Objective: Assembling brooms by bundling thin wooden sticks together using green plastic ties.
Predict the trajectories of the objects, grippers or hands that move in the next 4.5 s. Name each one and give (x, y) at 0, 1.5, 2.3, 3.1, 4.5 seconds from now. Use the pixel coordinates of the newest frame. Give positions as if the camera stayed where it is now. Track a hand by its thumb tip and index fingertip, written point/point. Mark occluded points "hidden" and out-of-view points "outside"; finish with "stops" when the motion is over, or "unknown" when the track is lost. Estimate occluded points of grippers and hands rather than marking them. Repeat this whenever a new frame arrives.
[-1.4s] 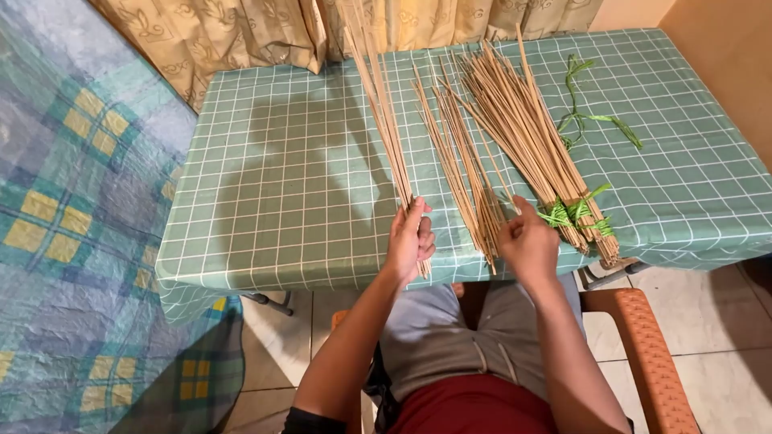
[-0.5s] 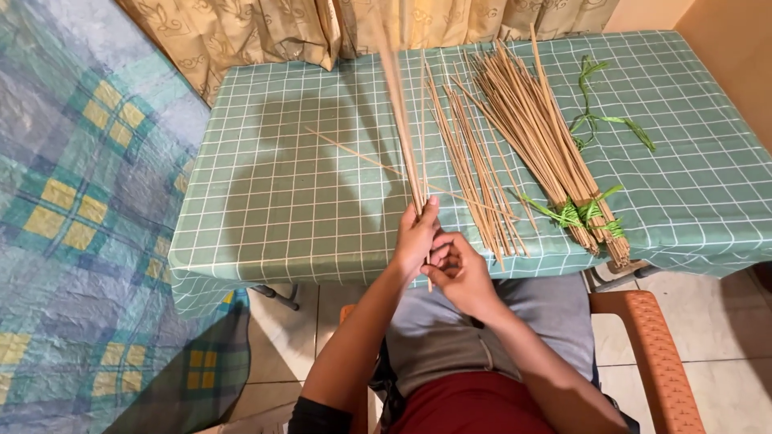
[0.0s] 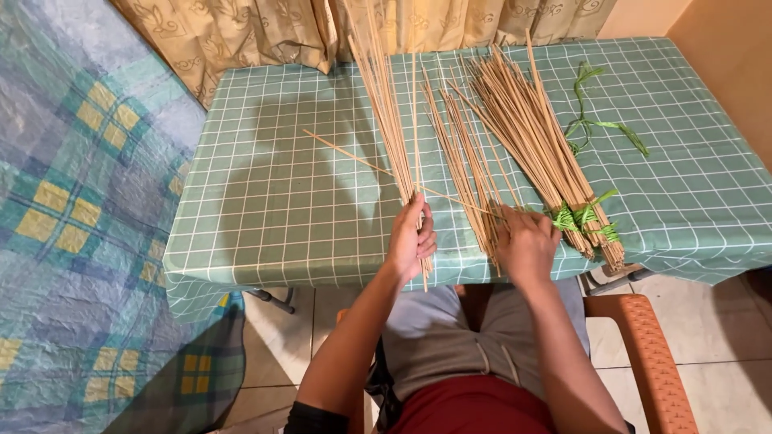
untied bunch of thin wooden sticks: (391, 133) (373, 138) (387, 142) (378, 136) (394, 137)
left hand: (415, 192)/(428, 214) (415, 201)/(427, 216) (391, 202)/(426, 214) (391, 198)/(422, 214) (456, 224)/(438, 204)
right hand: (502, 228)/(505, 209) (434, 280)/(453, 272) (463, 245)/(478, 246) (515, 224)/(516, 221) (435, 260)/(435, 252)

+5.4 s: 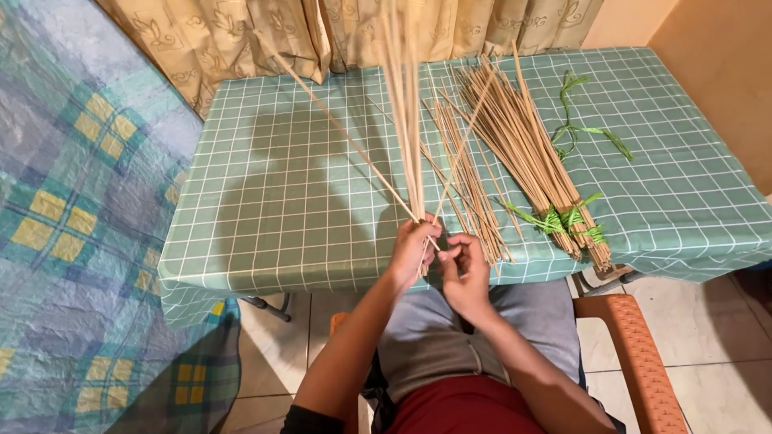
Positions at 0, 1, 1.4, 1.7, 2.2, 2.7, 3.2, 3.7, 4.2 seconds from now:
untied bunch of thin wooden sticks: (409, 139) (363, 149) (395, 138) (396, 138) (389, 142) (386, 143) (380, 144) (375, 143) (383, 143)
left hand: (440, 227)/(440, 227) (414, 202)/(414, 214) (389, 208)/(434, 211) (407, 203)/(429, 211) (400, 202)/(419, 213) (398, 201)/(417, 215) (424, 207)/(421, 218) (426, 208)/(420, 222) (424, 205)/(418, 225)
right hand: (442, 252)/(449, 241) (424, 286)/(431, 263) (425, 280)/(439, 269) (428, 277)/(439, 265) (468, 249)/(481, 240) (505, 231)/(503, 229) (440, 257)/(434, 248) (479, 228)/(482, 223) (497, 217)/(497, 219)

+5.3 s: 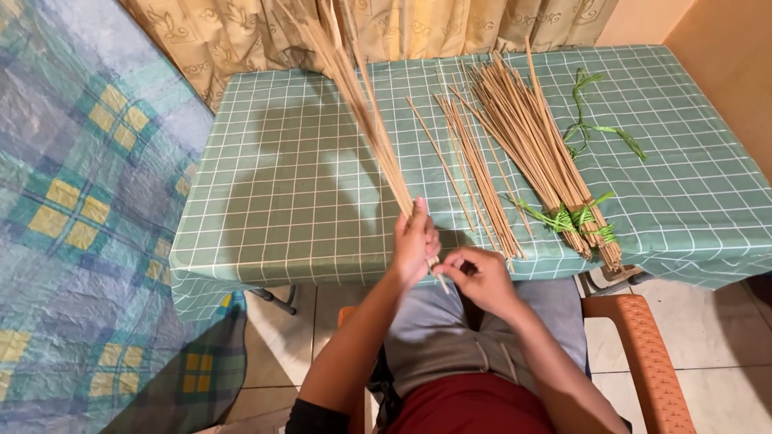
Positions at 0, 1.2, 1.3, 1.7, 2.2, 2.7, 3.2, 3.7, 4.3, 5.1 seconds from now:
untied bunch of thin wooden sticks: (378, 142) (386, 138) (386, 138) (394, 143) (380, 136) (396, 140) (410, 147) (393, 145) (406, 145) (396, 142)
left hand: (417, 197)/(422, 217) (422, 201)/(420, 225) (424, 202)/(419, 224) (438, 208)/(429, 220) (424, 203)/(424, 215) (430, 203)/(427, 223) (451, 211)/(442, 220) (431, 203)/(430, 222) (441, 207)/(429, 229) (430, 203)/(427, 229)
right hand: (434, 271)/(441, 266) (483, 217)/(486, 223) (493, 219)/(499, 207) (436, 267)/(435, 252) (477, 239)/(478, 238) (497, 239)/(505, 241) (454, 262)/(455, 242) (487, 223)/(486, 221) (528, 210)/(527, 209) (468, 242)/(471, 252)

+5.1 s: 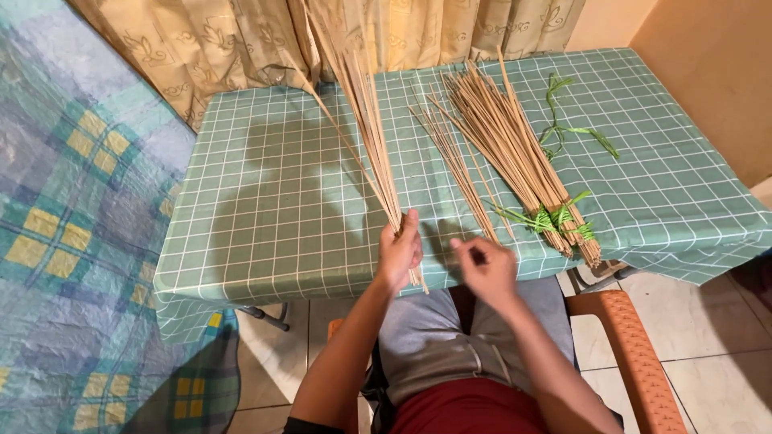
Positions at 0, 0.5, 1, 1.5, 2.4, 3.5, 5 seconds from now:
left hand: (411, 209)/(410, 235) (418, 211)/(414, 239) (420, 216)/(414, 239) (423, 216)/(415, 238) (422, 219)/(415, 237) (422, 219)/(415, 237) (420, 213)/(423, 245)
right hand: (451, 245)/(455, 255) (497, 241)/(499, 236) (514, 223)/(513, 221) (507, 228)/(510, 226) (500, 236)/(502, 228) (514, 224)/(515, 228) (439, 249)/(435, 245)

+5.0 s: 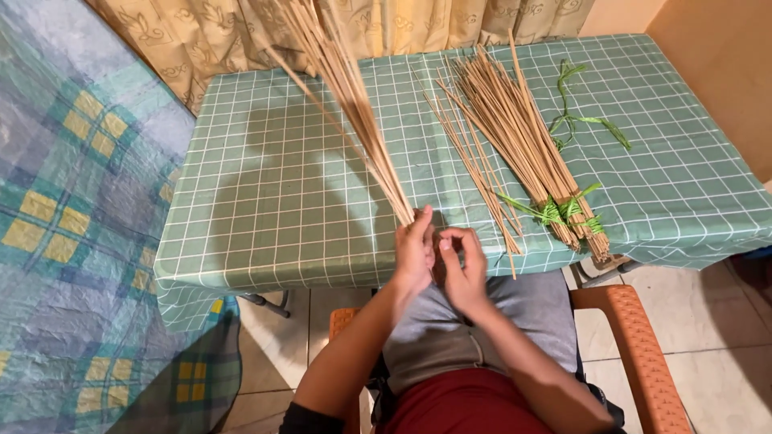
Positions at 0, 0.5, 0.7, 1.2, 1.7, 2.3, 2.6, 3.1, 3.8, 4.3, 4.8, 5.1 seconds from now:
untied bunch of thin wooden sticks: (372, 145) (369, 141) (370, 138) (375, 139) (378, 132) (403, 134) (378, 144) (344, 145) (341, 159) (353, 156) (355, 163) (356, 166)
left hand: (428, 202)/(429, 234) (426, 207)/(416, 233) (424, 207)/(414, 231) (423, 208)/(416, 224) (426, 212)/(422, 223) (437, 210)/(430, 229) (436, 205)/(428, 225) (414, 204)/(405, 225) (423, 207)/(429, 231) (427, 211)/(432, 234) (426, 211)/(431, 234) (428, 209)/(437, 228)
right hand: (446, 240)/(442, 235) (516, 236)/(522, 239) (532, 228)/(534, 229) (534, 231)/(534, 227) (516, 237)/(508, 223) (432, 264)/(437, 252) (429, 266)/(445, 268) (422, 283)/(434, 263) (438, 275)/(445, 264) (495, 224)/(512, 218) (511, 213)/(510, 209) (508, 214)/(505, 210)

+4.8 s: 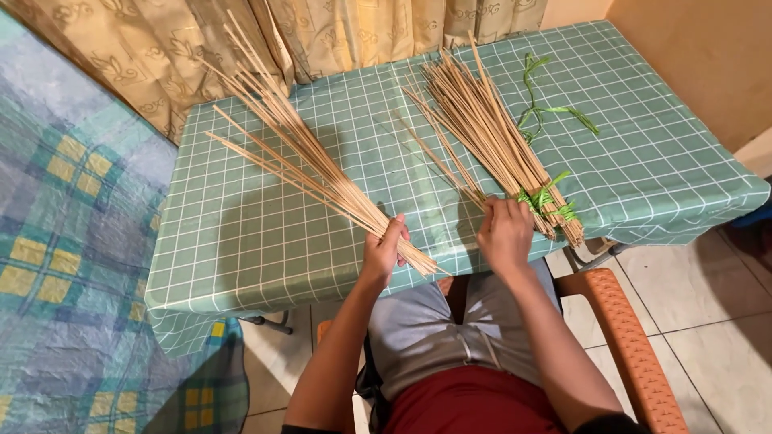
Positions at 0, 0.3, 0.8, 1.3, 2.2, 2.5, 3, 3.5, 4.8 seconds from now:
untied bunch of thin wooden sticks: (326, 178) (327, 181) (319, 184) (320, 181) (314, 182) (313, 170) (353, 157) (361, 155) (340, 173)
left hand: (400, 217)/(408, 239) (402, 215)/(413, 232) (398, 215)/(412, 208) (394, 213)/(408, 226) (404, 217)/(405, 238) (373, 208)/(390, 232) (362, 212)/(396, 213) (372, 212)/(405, 218) (406, 217)/(412, 249)
right hand: (487, 210)/(486, 206) (481, 211)/(477, 208) (435, 242)/(432, 238) (430, 244)/(423, 242) (413, 263)/(413, 261) (452, 241)/(451, 242) (506, 227)/(510, 229) (520, 211)/(517, 214) (441, 245)/(424, 243)

